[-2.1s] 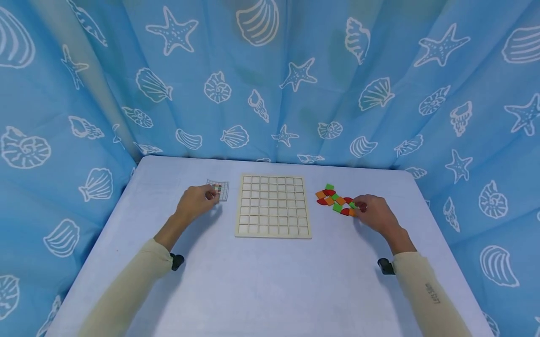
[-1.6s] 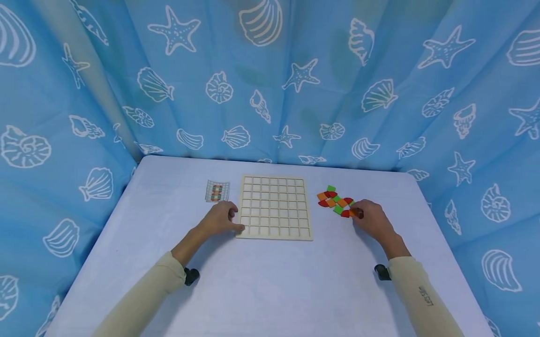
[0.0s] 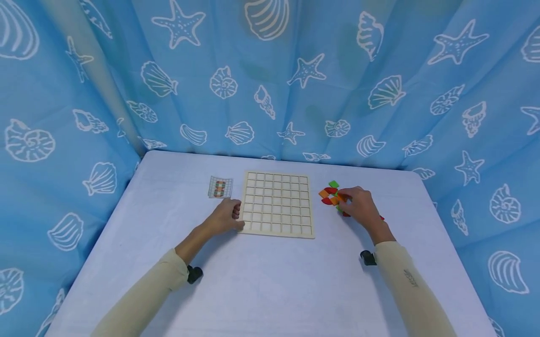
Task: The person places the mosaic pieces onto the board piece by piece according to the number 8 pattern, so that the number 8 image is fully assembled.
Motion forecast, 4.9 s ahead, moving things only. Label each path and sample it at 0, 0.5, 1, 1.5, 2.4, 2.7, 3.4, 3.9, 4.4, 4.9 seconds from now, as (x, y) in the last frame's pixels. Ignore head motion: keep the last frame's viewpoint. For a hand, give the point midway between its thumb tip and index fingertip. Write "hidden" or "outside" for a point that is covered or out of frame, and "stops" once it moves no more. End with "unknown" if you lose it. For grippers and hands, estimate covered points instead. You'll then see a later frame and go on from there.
orange square tile: (342, 198) (299, 185) (280, 185) stops
right hand: (339, 197) (298, 185) (281, 183) (279, 184) (278, 185) (298, 177) (332, 190) stops

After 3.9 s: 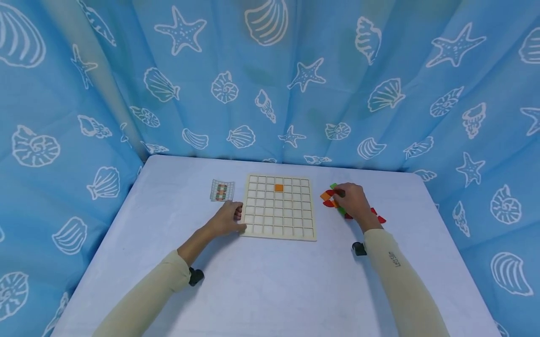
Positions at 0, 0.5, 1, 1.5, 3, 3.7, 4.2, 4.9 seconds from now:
red quarter-circle tile: (333, 192) (334, 192) (334, 191) (323, 186) (289, 186) stops
right hand: (335, 192) (335, 192) (335, 191) (321, 186) (288, 186) (287, 186) (308, 178) (335, 184)

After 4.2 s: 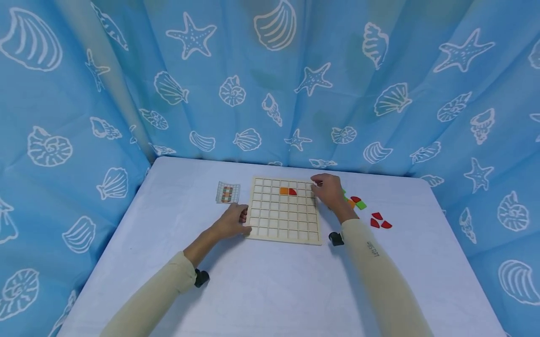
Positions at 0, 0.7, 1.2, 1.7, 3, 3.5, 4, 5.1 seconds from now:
green square tile: (340, 190) (341, 191) (338, 191) (338, 191) (299, 190) (294, 198) stops
right hand: (313, 182) (340, 188) (338, 187) (337, 189) (298, 189) (293, 195) (292, 195) (312, 189)

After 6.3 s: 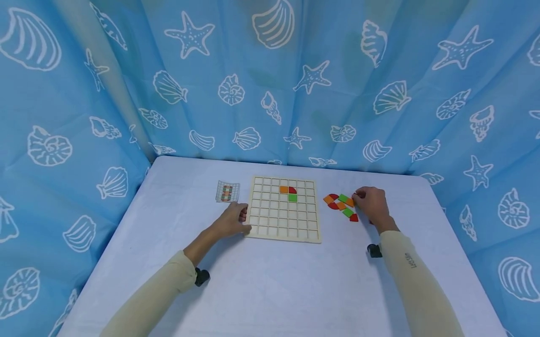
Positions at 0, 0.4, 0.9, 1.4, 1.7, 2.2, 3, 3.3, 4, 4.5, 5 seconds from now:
red quarter-circle tile: (355, 197) (355, 196) (353, 195) (351, 195) (351, 194) (341, 190) (299, 201) (293, 203) stops
right hand: (354, 195) (352, 195) (352, 194) (349, 194) (348, 194) (338, 190) (298, 200) (292, 202) (291, 202) (301, 199) (337, 199)

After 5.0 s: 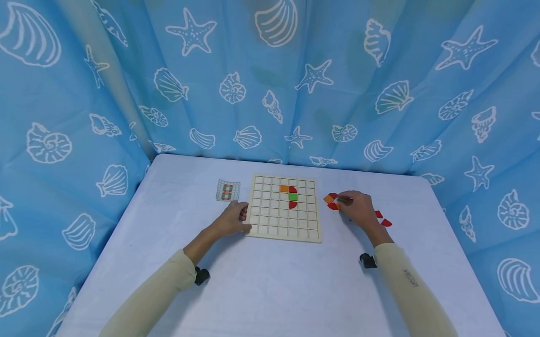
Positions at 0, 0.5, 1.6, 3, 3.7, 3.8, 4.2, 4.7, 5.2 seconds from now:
orange square tile: (349, 204) (349, 204) (341, 200) (285, 203) stops
right hand: (338, 199) (347, 201) (340, 198) (285, 201) (284, 201) (284, 201) (285, 202) (328, 194) (371, 207)

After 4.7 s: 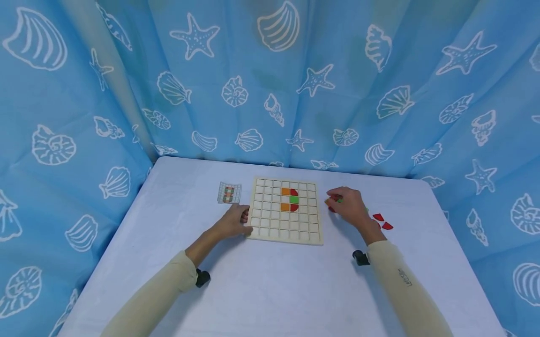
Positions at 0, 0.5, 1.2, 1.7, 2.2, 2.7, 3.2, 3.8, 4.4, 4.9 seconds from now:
red quarter-circle tile: (378, 217) (377, 217) (376, 216) (376, 213) (345, 201) (304, 199) (280, 203) stops
right hand: (329, 196) (372, 209) (374, 212) (373, 211) (342, 200) (303, 199) (280, 202) (276, 204) (277, 202) (299, 193)

